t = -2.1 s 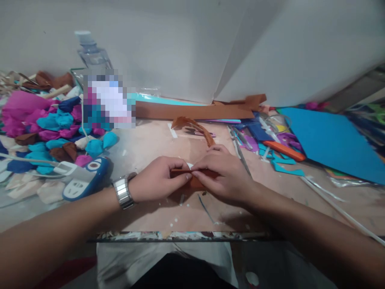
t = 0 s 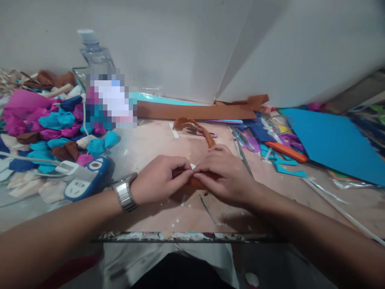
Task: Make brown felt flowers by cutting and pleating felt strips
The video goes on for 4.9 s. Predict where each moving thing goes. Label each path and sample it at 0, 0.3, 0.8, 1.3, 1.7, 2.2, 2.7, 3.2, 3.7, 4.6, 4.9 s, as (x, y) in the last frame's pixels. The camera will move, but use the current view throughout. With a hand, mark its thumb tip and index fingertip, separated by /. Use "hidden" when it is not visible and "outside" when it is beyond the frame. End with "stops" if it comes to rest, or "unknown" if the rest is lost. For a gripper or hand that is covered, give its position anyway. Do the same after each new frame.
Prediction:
left hand: (194, 172)/(189, 181) (193, 172)/(191, 176) (193, 171)/(190, 175) (194, 171)/(192, 176) (198, 166)/(189, 178) (194, 173)/(192, 176) (194, 176)/(193, 178) (193, 172)/(194, 176) (195, 173)/(191, 181) (194, 175)/(192, 186) (192, 177)/(185, 187)

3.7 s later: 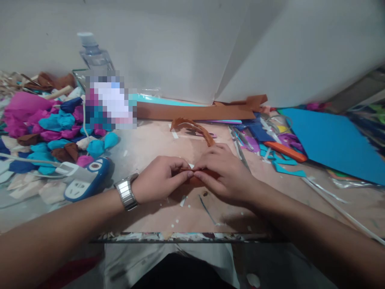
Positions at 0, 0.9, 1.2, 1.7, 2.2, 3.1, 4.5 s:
left hand: (194, 173)/(190, 181) (193, 175)/(191, 186) (192, 177)/(184, 187) (190, 175)/(188, 184) (195, 171)/(190, 182) (191, 171)/(190, 180) (192, 173)/(193, 176)

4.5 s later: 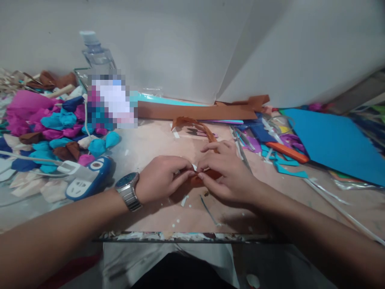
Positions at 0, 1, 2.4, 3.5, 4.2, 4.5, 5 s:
left hand: (194, 173)/(194, 176) (193, 170)/(194, 177) (193, 170)/(195, 172) (194, 171)/(195, 175) (195, 169)/(194, 176) (196, 170)/(195, 175) (194, 166)/(192, 168)

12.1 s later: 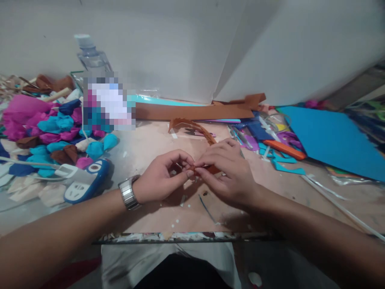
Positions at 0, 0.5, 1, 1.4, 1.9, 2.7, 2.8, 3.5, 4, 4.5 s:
left hand: (196, 171)/(194, 168) (193, 169)/(192, 165) (192, 175)/(193, 174) (188, 173)/(190, 173) (195, 172)/(194, 171) stops

